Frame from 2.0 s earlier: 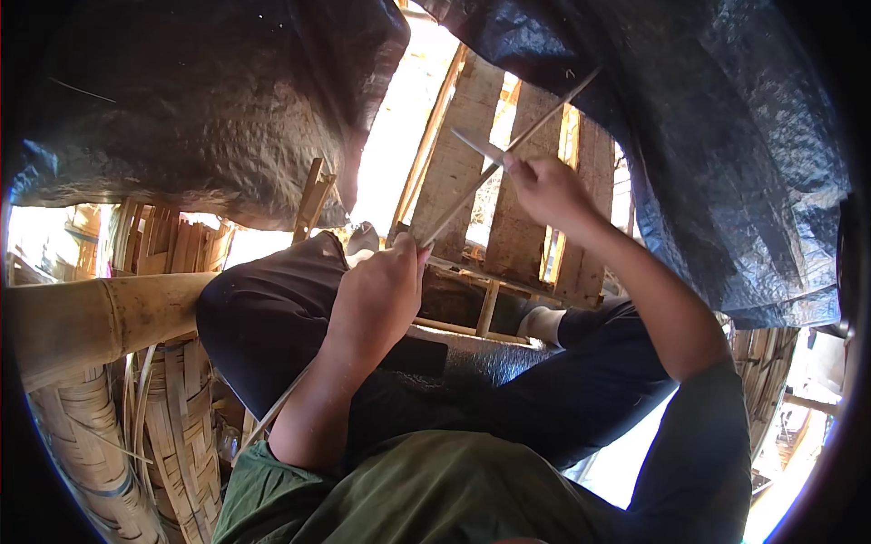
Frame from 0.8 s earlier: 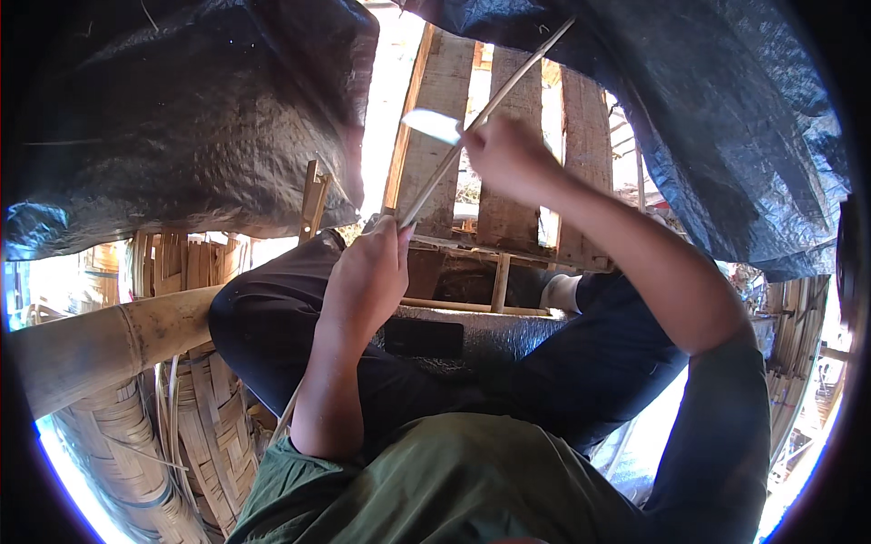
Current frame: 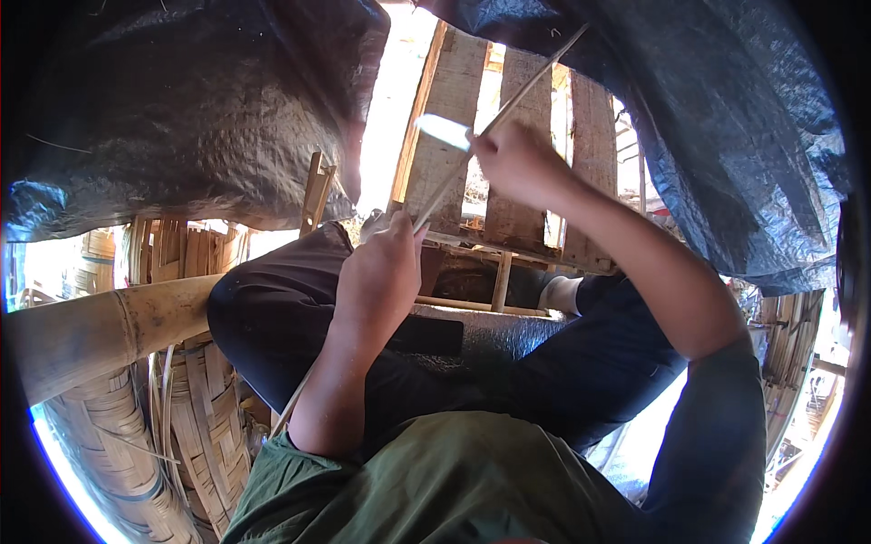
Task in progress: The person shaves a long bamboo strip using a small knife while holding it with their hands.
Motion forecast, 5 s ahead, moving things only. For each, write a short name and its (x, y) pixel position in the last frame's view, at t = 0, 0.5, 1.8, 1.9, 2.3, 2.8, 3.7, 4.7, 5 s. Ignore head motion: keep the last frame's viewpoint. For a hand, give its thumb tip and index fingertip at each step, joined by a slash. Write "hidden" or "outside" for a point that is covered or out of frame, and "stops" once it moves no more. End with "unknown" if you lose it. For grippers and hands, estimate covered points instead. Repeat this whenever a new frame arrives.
long bamboo strip: (422, 218) (424, 222) (417, 222) (416, 222) (414, 220) (408, 223) (406, 224) (396, 210) (397, 211)
small knife with pink handle: (461, 137) (447, 164) (447, 164) (447, 163) (458, 147) (499, 118) (487, 141) (483, 118) (474, 99)
left hand: (415, 240)/(401, 239) (422, 235)/(404, 238) (417, 233)/(399, 245) (416, 234)/(399, 245) (414, 230)/(398, 244) (405, 235)/(390, 251) (403, 241)/(384, 238) (400, 225)/(383, 234) (398, 223)/(383, 238)
right hand: (470, 137)/(498, 177) (456, 150)/(483, 190) (458, 165)/(481, 208) (463, 161)/(481, 202) (464, 157)/(487, 193) (515, 125)/(527, 138) (493, 146)/(492, 140) (495, 123)/(513, 139) (484, 106)/(506, 130)

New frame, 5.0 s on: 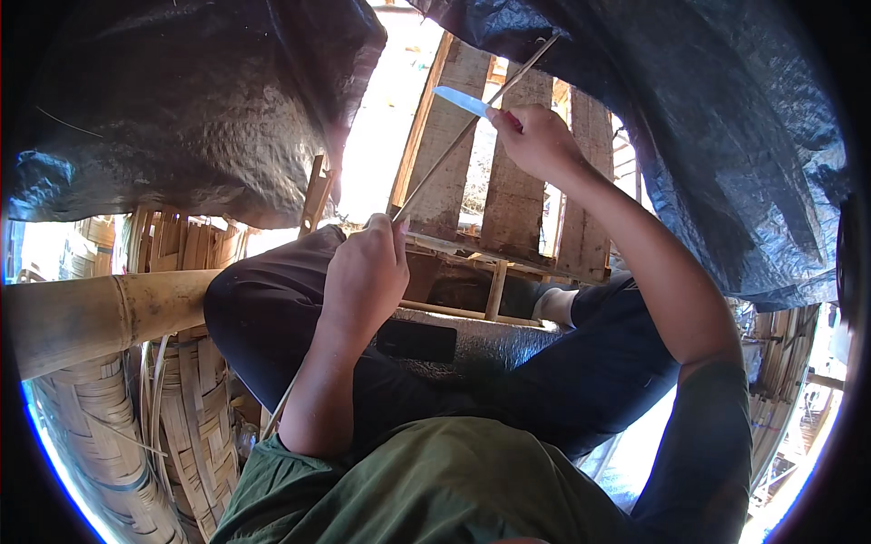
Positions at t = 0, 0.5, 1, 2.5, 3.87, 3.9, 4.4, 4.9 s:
long bamboo strip: (400, 215) (404, 215) (401, 217) (406, 219) (411, 158) (413, 155) (436, 174) (435, 179)
small knife with pink handle: (480, 109) (473, 117) (449, 133) (438, 154) (515, 85) (522, 83) (492, 116) (502, 116)
left hand: (401, 227)/(385, 241) (400, 231)/(388, 237) (401, 229)/(389, 238) (405, 234)/(390, 239) (413, 166)/(390, 183) (416, 163)/(393, 180) (432, 182)/(415, 192) (430, 190)/(411, 200)
right hand: (490, 115)/(510, 140) (477, 116)/(508, 150) (463, 129)/(495, 161) (448, 143)/(480, 181) (528, 100)/(531, 120) (537, 100)/(539, 118) (506, 118)/(523, 143) (503, 123)/(514, 162)

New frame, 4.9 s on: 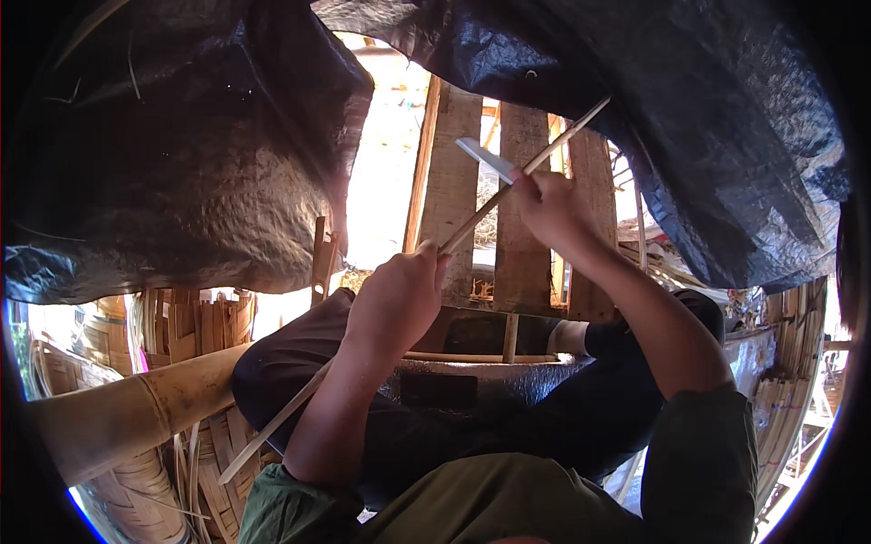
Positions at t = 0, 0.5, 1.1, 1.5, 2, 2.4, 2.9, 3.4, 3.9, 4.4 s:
small knife with pink handle: (505, 170) (475, 200) (467, 207) (493, 198) (478, 214) (477, 215) (472, 218) (501, 190) (455, 235) (512, 184)
right hand: (507, 179)/(522, 215) (488, 205)/(504, 235) (489, 199)/(510, 245) (504, 201)/(524, 237) (502, 215)/(516, 247) (503, 207)/(515, 237) (492, 225)/(504, 250) (500, 210)/(517, 249) (482, 236)/(492, 264) (519, 205)/(522, 217)

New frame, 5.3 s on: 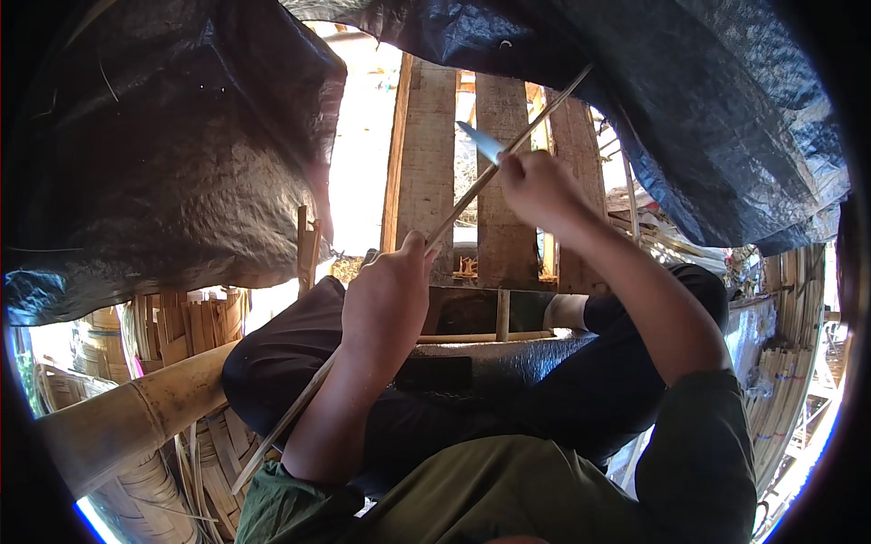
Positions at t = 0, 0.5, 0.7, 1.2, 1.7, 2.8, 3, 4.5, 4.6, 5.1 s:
small knife with pink handle: (495, 151) (485, 156) (460, 189) (490, 155) (489, 165) (491, 152) (476, 167) (467, 184) (499, 158) (490, 163)
right hand: (496, 163)/(508, 199) (486, 167)/(507, 207) (472, 196)/(490, 229) (487, 169)/(501, 209) (499, 171)/(513, 209) (493, 164)/(509, 208) (491, 174)/(504, 211) (484, 195)/(497, 232) (500, 178)/(513, 216) (498, 170)/(512, 210)

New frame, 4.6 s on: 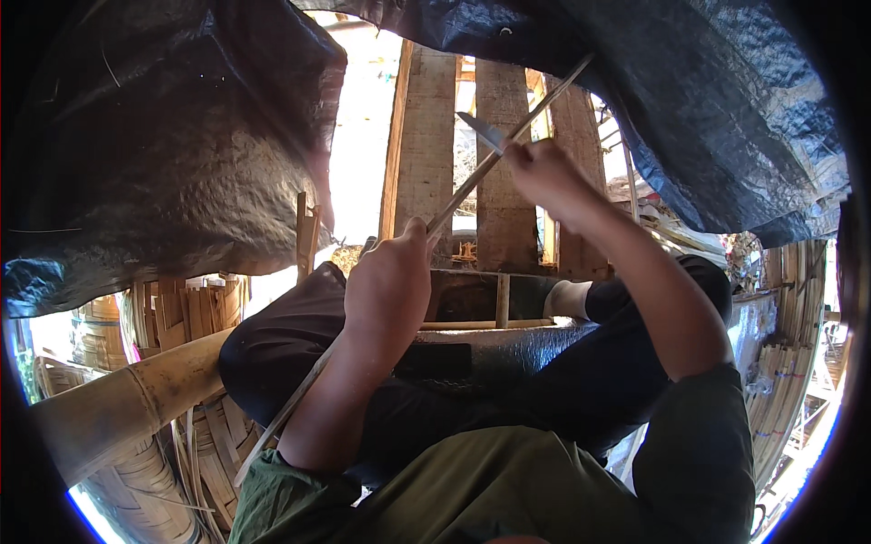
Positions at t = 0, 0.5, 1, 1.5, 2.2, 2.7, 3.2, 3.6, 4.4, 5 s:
small knife with pink handle: (498, 141) (489, 147) (505, 138) (484, 150) (482, 140) (480, 150) (512, 118) (478, 153) (495, 133) (481, 149)
right hand: (498, 161)/(512, 199) (497, 153)/(511, 193) (515, 133)/(527, 171) (493, 137)/(521, 186) (496, 143)/(507, 178) (496, 145)/(507, 184) (505, 136)/(509, 176) (487, 154)/(502, 196) (503, 137)/(515, 173) (494, 144)/(510, 180)

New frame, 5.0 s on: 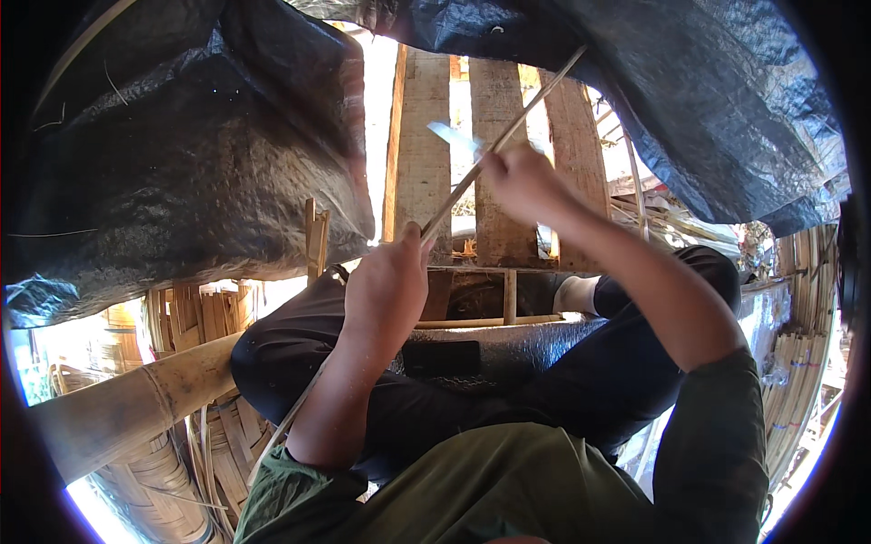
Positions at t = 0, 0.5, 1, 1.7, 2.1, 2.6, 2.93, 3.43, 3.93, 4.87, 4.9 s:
small knife with pink handle: (475, 148) (496, 120) (469, 153) (501, 125) (473, 158) (481, 146) (474, 154) (490, 141) (495, 130) (470, 160) (468, 160)
left hand: (426, 246)/(409, 242) (422, 243)/(408, 245) (422, 250)/(407, 251) (425, 248)/(410, 249) (424, 253)/(407, 257) stops
right hand: (488, 143)/(506, 178) (492, 139)/(509, 174) (489, 152)/(506, 188) (494, 148)/(512, 180) (483, 164)/(505, 197) (484, 153)/(506, 193) (486, 156)/(506, 192) (486, 153)/(507, 188) (491, 150)/(508, 188) (476, 165)/(498, 191) (482, 157)/(502, 185)

